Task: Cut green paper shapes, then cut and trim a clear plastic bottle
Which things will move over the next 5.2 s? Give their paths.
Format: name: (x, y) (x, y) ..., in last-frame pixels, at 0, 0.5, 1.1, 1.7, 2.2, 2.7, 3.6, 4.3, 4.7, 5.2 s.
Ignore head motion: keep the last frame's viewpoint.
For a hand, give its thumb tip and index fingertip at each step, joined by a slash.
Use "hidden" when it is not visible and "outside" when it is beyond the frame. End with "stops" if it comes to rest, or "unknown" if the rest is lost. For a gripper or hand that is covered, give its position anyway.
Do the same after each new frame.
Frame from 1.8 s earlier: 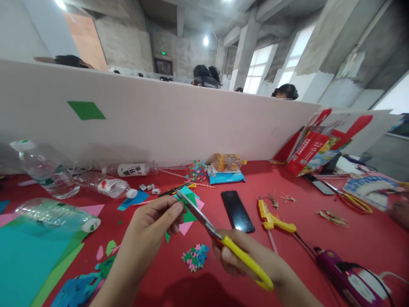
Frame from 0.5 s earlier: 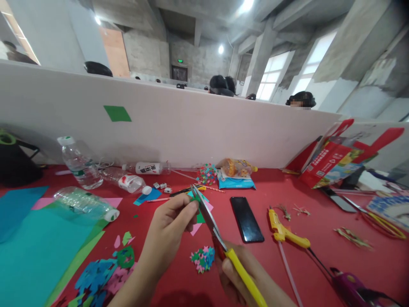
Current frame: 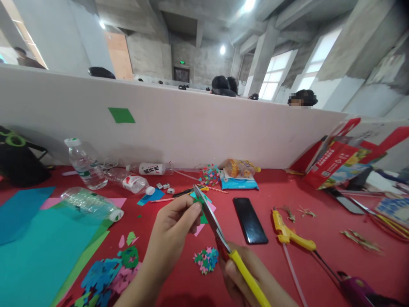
yellow and red handled scissors: (227, 246) (208, 227) (225, 225) (234, 223) (232, 225) (223, 225) (238, 231) (229, 253) (227, 252) (226, 251)
small green paper scrap: (199, 201) (185, 239) (169, 256) (154, 273) stops
irregular green paper sheet: hidden (170, 233) (170, 233) (170, 233) (174, 232) (202, 224) (202, 210) stops
left hand: (199, 205)/(196, 224) (189, 244)/(184, 263) (194, 257)/(192, 264) (203, 261)/(210, 249) (169, 238)/(164, 234) (194, 236)/(190, 225) (201, 211)/(193, 209) (199, 214)/(196, 216) stops
right hand: (228, 256)/(226, 272) (192, 242)/(197, 251) unknown

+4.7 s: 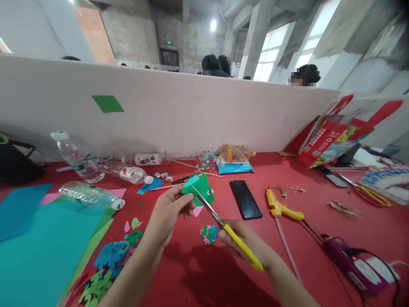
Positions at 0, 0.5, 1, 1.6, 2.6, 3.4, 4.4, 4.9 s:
yellow and red handled scissors: (224, 225) (223, 225) (225, 227) (223, 226) (203, 222) (228, 208) (236, 211) (224, 223)
irregular green paper sheet: (199, 191) (199, 191) (200, 191) (201, 191) (191, 193) hidden hidden (198, 213)
small green paper square: hidden hidden hidden hidden hidden (212, 220) (207, 190) (200, 185)
left hand: (196, 195)/(193, 197) (196, 193)/(193, 196) (197, 194)/(194, 197) (197, 193)/(193, 196) (182, 193)/(177, 198) (217, 227)/(216, 220) (213, 198)/(208, 204) (199, 188)/(197, 194)
right hand: (218, 232)/(227, 242) (214, 230)/(226, 240) (214, 234)/(226, 239) (218, 229)/(224, 245) (194, 223)/(203, 244) (216, 217)/(222, 221) (224, 221)/(228, 225) (217, 231)/(222, 242)

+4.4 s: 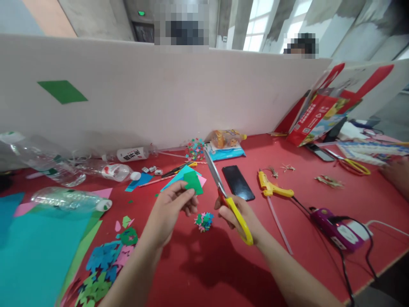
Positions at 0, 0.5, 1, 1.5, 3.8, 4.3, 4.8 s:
yellow and red handled scissors: (226, 199) (213, 213) (212, 210) (220, 218) hidden (220, 214) (223, 213)
small green paper square: (193, 182) (185, 177) (165, 174) (169, 178) (169, 178) (171, 179) (173, 180)
left hand: (200, 190)/(194, 196) (184, 181)/(183, 187) (169, 177)/(169, 187) (172, 181)/(174, 191) (173, 182)/(172, 192) (166, 179)/(168, 184) (169, 181)/(172, 189)
right hand: (213, 211)/(219, 213) (205, 223)/(213, 231) (209, 229)/(214, 235) (216, 242)/(209, 231) unknown

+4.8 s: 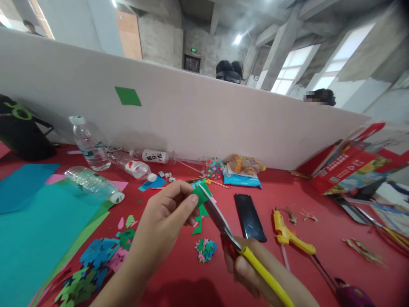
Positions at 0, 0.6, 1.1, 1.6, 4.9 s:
small green paper square: (201, 194) (201, 194) (200, 189) (201, 189) (190, 191)
left hand: (197, 194)/(198, 203) (195, 195)/(195, 203) (198, 194)/(197, 205) (200, 193)/(197, 207) (188, 194)/(185, 203)

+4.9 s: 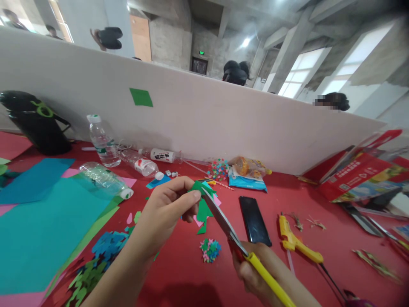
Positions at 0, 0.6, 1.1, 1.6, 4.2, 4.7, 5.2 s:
yellow and red handled scissors: (245, 254) hidden hidden (238, 250) (256, 239) (256, 236) (260, 236)
small green paper square: (201, 189) (202, 190) (204, 187) (204, 188) (235, 248) (234, 248) (232, 240)

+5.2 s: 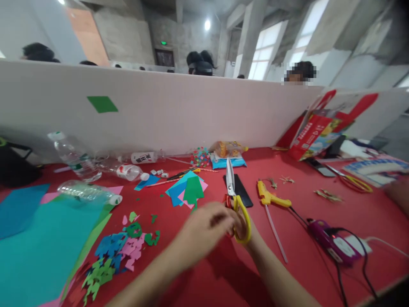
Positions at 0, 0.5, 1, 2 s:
yellow and red handled scissors: (234, 199) (223, 184) (236, 179) (216, 200)
small green paper square: (211, 208) (205, 199) (215, 191) (184, 172)
left hand: (225, 208)/(224, 216) (208, 204)/(200, 211) (216, 193)/(211, 206) (182, 173)/(183, 179)
right hand: (218, 204)/(224, 214) (207, 196)/(211, 205) (217, 191)/(221, 199) (212, 215)/(214, 218)

